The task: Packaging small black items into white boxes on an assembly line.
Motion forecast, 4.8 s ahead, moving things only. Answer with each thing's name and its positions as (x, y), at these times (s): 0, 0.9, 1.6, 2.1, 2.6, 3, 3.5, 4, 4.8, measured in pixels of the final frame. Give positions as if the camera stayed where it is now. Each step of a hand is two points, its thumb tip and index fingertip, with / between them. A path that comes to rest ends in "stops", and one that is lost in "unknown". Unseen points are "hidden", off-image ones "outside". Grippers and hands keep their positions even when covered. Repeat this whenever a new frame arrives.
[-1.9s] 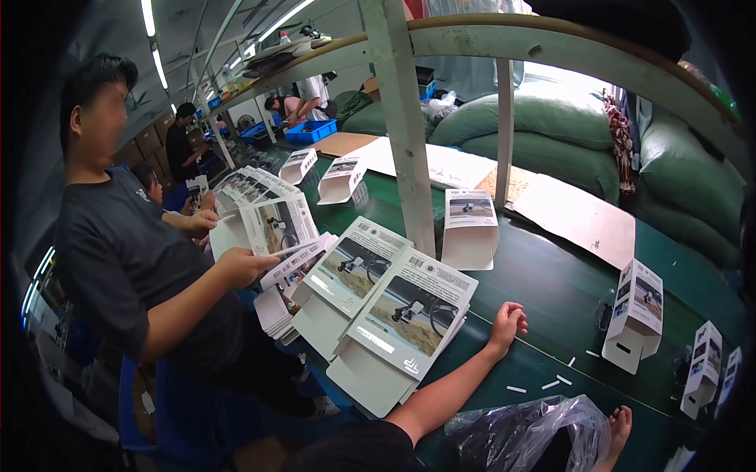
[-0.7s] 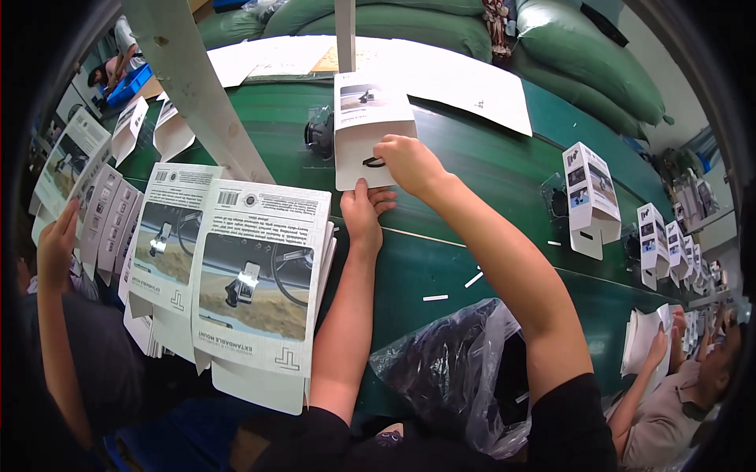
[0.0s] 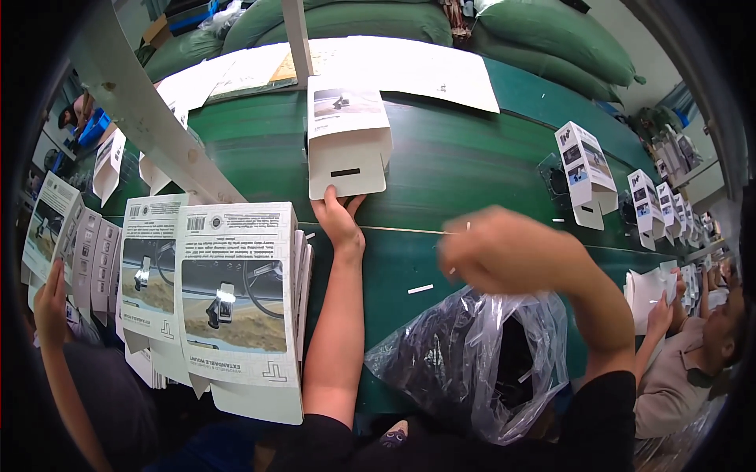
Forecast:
small black strap: hidden hidden (586, 240) (570, 259) (570, 275) (573, 283) (576, 270) (366, 178) (495, 187)
open white printed box: (347, 139) (624, 175) stops
open white printed box: (159, 159) (159, 159) (159, 159) (159, 159) (159, 159) (159, 159) (159, 159) (328, 137) (380, 136)
left hand: (329, 187)/(332, 181) (395, 190)/(409, 201) (381, 203)/(393, 212) (336, 230)/(342, 233) (348, 247)/(357, 250) (357, 253)/(366, 257) (331, 211)/(334, 210) (327, 194)/(337, 190) (352, 187)/(363, 185)
right hand: (466, 269)/(459, 270) (626, 339)/(631, 340) (601, 244)/(604, 229) (583, 276)/(585, 256) (585, 291)/(582, 281) (587, 295)/(585, 286) (590, 279)/(589, 272) (385, 172)/(379, 172) (424, 206)/(418, 210)

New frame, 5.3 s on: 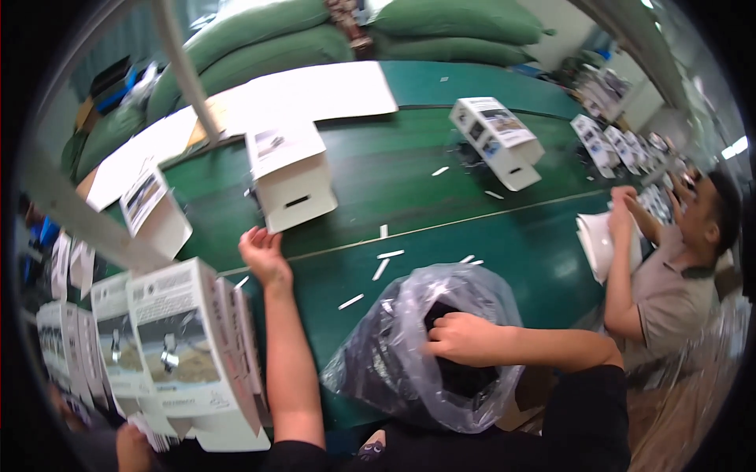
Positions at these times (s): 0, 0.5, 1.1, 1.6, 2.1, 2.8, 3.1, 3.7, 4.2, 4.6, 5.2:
small black strap: hidden hidden (424, 301) (237, 244) (207, 244) (311, 246) stops
small black strap: hidden hidden hidden hidden hidden hidden hidden hidden (491, 288) (466, 265) (331, 277)
open white printed box: (154, 210) (154, 210) (154, 210) (137, 247) (158, 223) (269, 211) stops
left hand: (245, 234)/(253, 227) (246, 233)/(257, 226) (228, 251)/(235, 244) (200, 267)/(207, 261) (202, 260)/(209, 254) (185, 324)/(192, 318) (197, 326)/(203, 318) (199, 321)/(202, 311) (209, 300)/(212, 294) (213, 268)/(217, 261) (187, 278)/(197, 272)
right hand: (441, 347)/(436, 342) (471, 331)/(470, 327) (446, 304)/(448, 297) (232, 242)/(222, 240) (208, 240)/(207, 242) (431, 453)/(418, 447) (441, 447)/(431, 442) (441, 351)/(436, 341) (501, 282)/(498, 276) (470, 267)/(470, 260) (359, 268)/(347, 263)

